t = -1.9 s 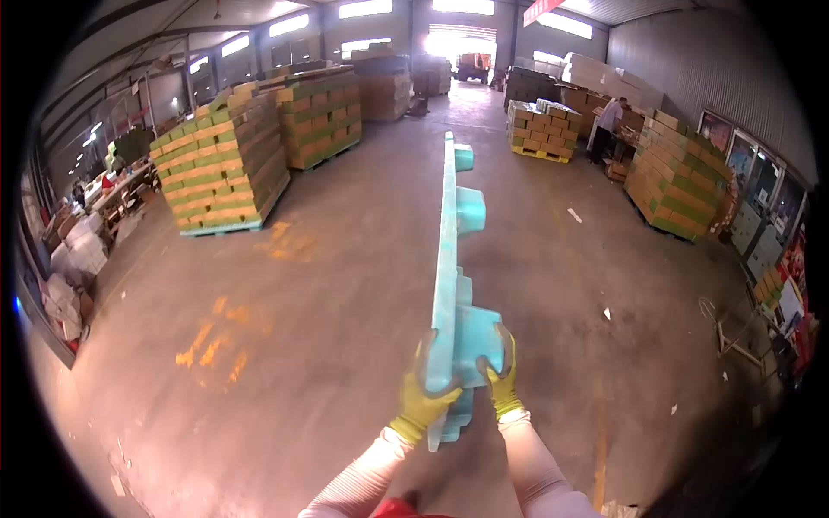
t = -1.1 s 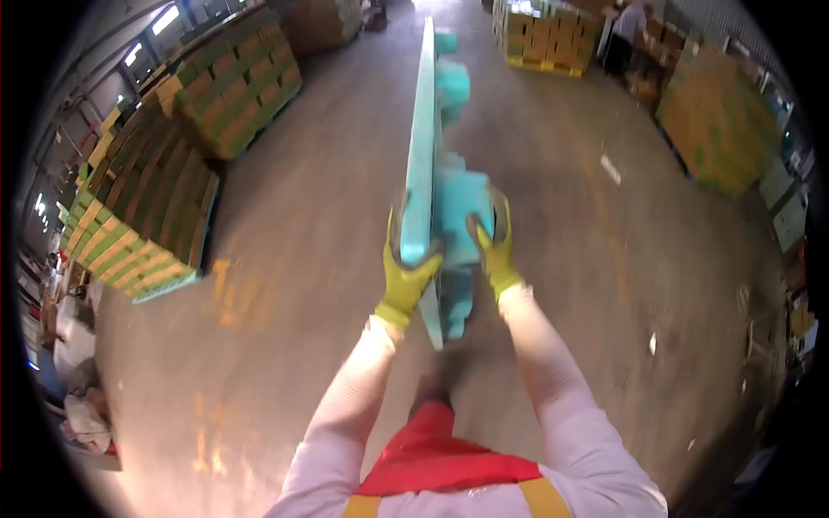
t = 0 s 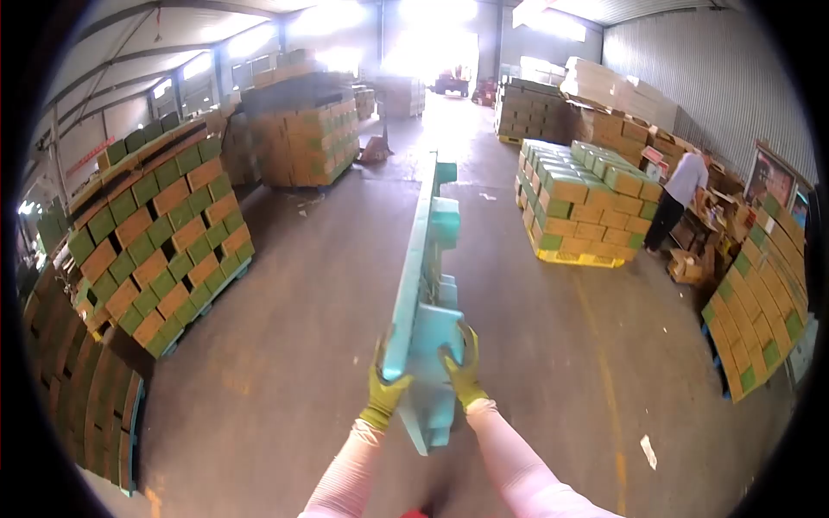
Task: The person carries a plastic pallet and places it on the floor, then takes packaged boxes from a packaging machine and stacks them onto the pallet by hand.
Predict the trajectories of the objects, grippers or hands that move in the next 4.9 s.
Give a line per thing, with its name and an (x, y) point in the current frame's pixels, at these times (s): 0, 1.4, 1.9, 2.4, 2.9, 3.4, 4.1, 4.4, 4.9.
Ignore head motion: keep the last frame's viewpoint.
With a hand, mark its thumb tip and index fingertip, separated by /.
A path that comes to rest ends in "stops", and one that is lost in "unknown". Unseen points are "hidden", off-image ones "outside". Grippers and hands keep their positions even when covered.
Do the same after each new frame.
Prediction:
turquoise plastic pallet: (425, 285) (456, 117) (451, 110) (452, 102) (438, 98) (426, 99) (395, 97) (381, 96) (354, 98)
left hand: (413, 376)/(388, 337) (464, 128)/(454, 120) (464, 116)/(456, 111) (461, 110)/(455, 106) (451, 106)/(446, 102) (437, 103)/(433, 99) (406, 99)/(402, 97) (391, 100)/(388, 97) (364, 101)/(360, 100)
right hand: (442, 350)/(460, 325) (467, 127)/(469, 125) (466, 116)/(466, 116) (462, 112)/(462, 110) (451, 105)/(450, 104) (435, 101)/(433, 101) (403, 99)/(401, 99) (389, 100)/(387, 99) (361, 102)/(359, 101)

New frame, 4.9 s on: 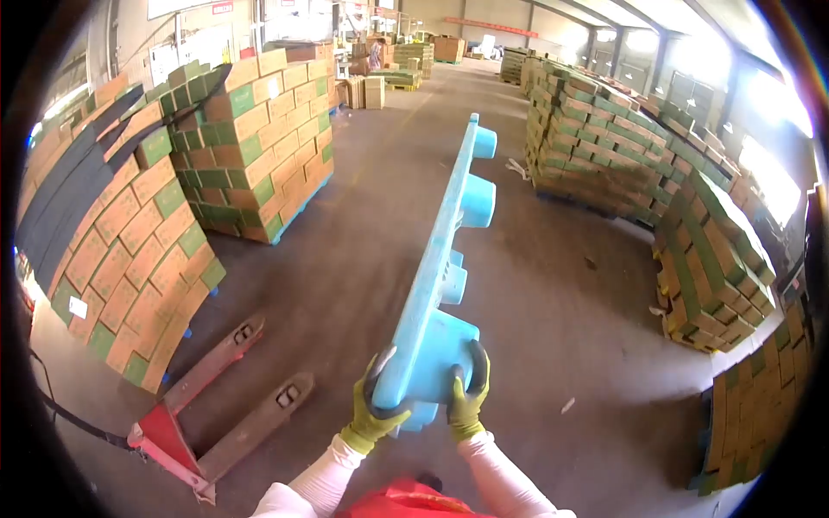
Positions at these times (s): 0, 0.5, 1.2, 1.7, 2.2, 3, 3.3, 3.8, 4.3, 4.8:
turquoise plastic pallet: (438, 272) (485, 134) (475, 87) (474, 73) (472, 68) (471, 63) (473, 62) stops
left hand: (413, 407)/(391, 358) (473, 172)/(460, 153) (469, 99)/(463, 92) (469, 79)/(464, 75) (475, 72)/(470, 69) (476, 65)/(473, 62) (478, 64)/(476, 62) (480, 63)/(479, 61) stops
right hand: (451, 373)/(472, 350) (488, 169)/(496, 162) (477, 103)/(482, 101) (474, 83)/(478, 81) (479, 73)/(481, 73) (480, 66)/(482, 67) (481, 65)/(483, 66) stops

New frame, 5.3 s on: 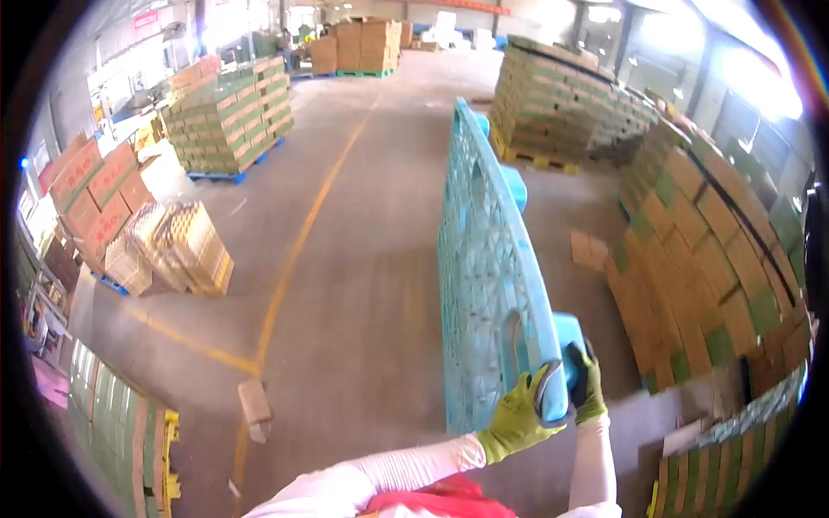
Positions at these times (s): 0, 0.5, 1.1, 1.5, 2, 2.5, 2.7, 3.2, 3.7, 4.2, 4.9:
turquoise plastic pallet: (484, 272) (449, 118) (439, 74) (435, 62) (442, 52) (443, 48) (445, 47) (450, 43) (456, 43) (469, 42) (486, 44)
left hand: (566, 411)/(553, 361) (487, 147)/(475, 127) (456, 87)/(449, 78) (447, 71)/(442, 66) (447, 60)/(444, 56) (445, 53)/(444, 50) (446, 52)/(445, 50) (446, 49)/(446, 45) (452, 47)/(452, 45) (463, 44)/(464, 44) (480, 46)/(481, 44)
right hand: (575, 346)/(570, 335) (495, 149)/(499, 151) (462, 87)/(466, 90) (454, 73)/(457, 75) (451, 60)/(454, 62) (451, 54)/(453, 57) (451, 53)/(454, 55) (451, 49)/(455, 51) (457, 47)/(460, 48) (469, 46)/(471, 48) (485, 47)/(487, 48)

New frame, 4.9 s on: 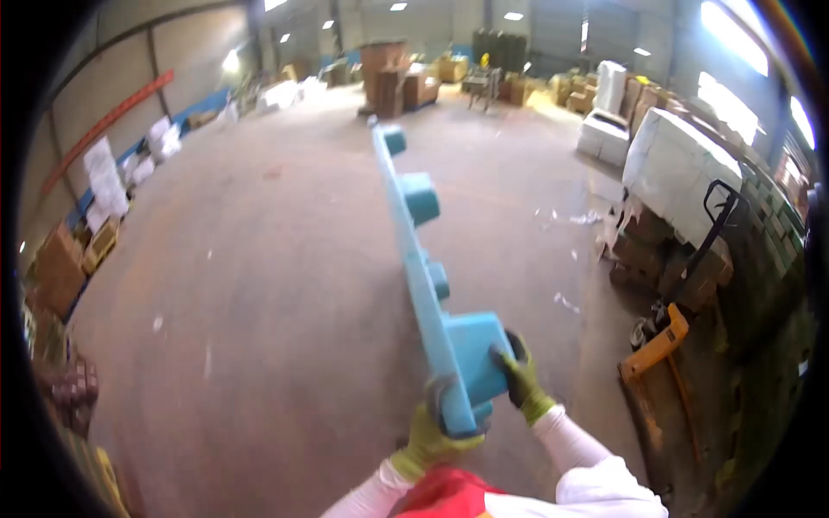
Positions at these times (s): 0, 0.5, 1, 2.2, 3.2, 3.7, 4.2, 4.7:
turquoise plastic pallet: (421, 278) (385, 180) (382, 141) (404, 100) (420, 85) (429, 85) (434, 92) (430, 100)
left hand: (490, 433)/(454, 382) (381, 215)/(369, 190) (367, 138)/(364, 130) (381, 86)/(381, 82) (402, 71)/(402, 69) (407, 67)/(409, 65) (397, 94)/(399, 99) (398, 98)/(398, 99)
right hand: (495, 350)/(498, 333) (400, 185)/(411, 185) (385, 129)/(393, 131) (393, 85)/(399, 88) (411, 73)/(415, 74) (411, 78)/(415, 78) (408, 73)/(407, 73) (413, 80)/(413, 82)

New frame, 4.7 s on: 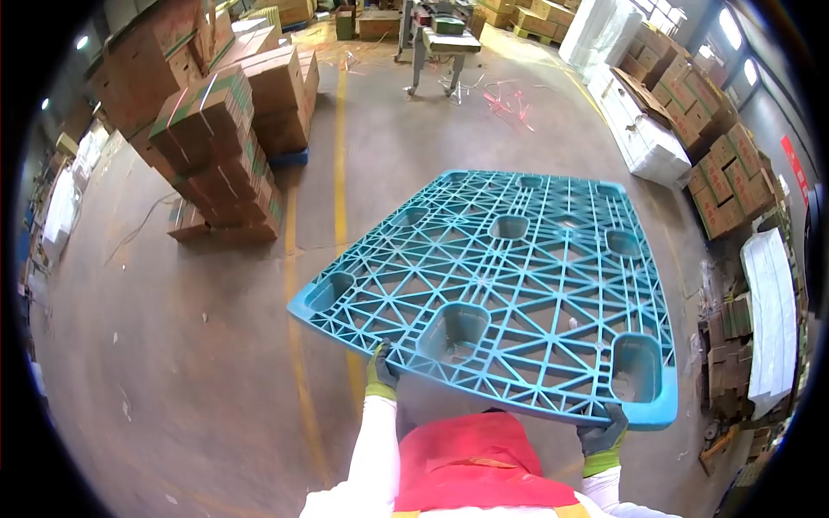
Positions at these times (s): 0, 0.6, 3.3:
turquoise plastic pallet: (505, 265) (513, 236) (487, 241)
left hand: (386, 345)/(388, 347) (451, 342)/(458, 341) (290, 39)/(288, 49)
right hand: (618, 406)/(611, 401) (624, 379)/(614, 377) (373, 98)/(366, 106)

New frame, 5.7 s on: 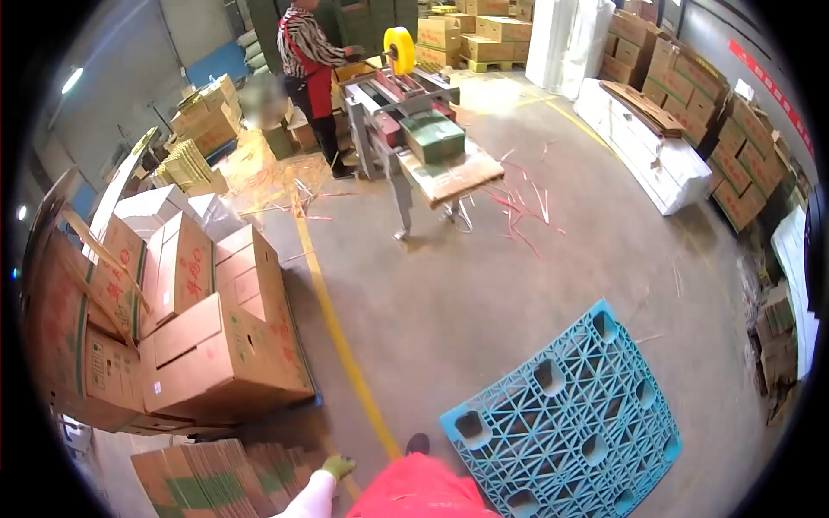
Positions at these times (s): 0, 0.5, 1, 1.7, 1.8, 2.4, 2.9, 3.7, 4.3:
green cardboard box: (434, 136) (434, 136) (434, 136) (495, 164) (508, 160) (481, 146) (491, 172) (489, 162) (500, 153)
green cardboard box: hidden hidden hidden (432, 114) (432, 114) (434, 142) (438, 153) (411, 153) (384, 152)
left hand: (354, 464)/(350, 465) (377, 314)/(373, 311) (403, 164)/(404, 167) (471, 157)/(464, 148) (462, 134)/(454, 131) (422, 146)/(415, 150) (431, 163)/(426, 172) (403, 167)/(403, 178) (374, 169)/(368, 173)
right hand: (540, 500)/(548, 497) (495, 320)/(500, 322) (471, 138)/(479, 138) (486, 173)/(496, 174) (495, 162)/(504, 161) (501, 139)/(502, 138) (512, 165)/(509, 168) (506, 155)/(509, 154) (515, 142)/(519, 147)

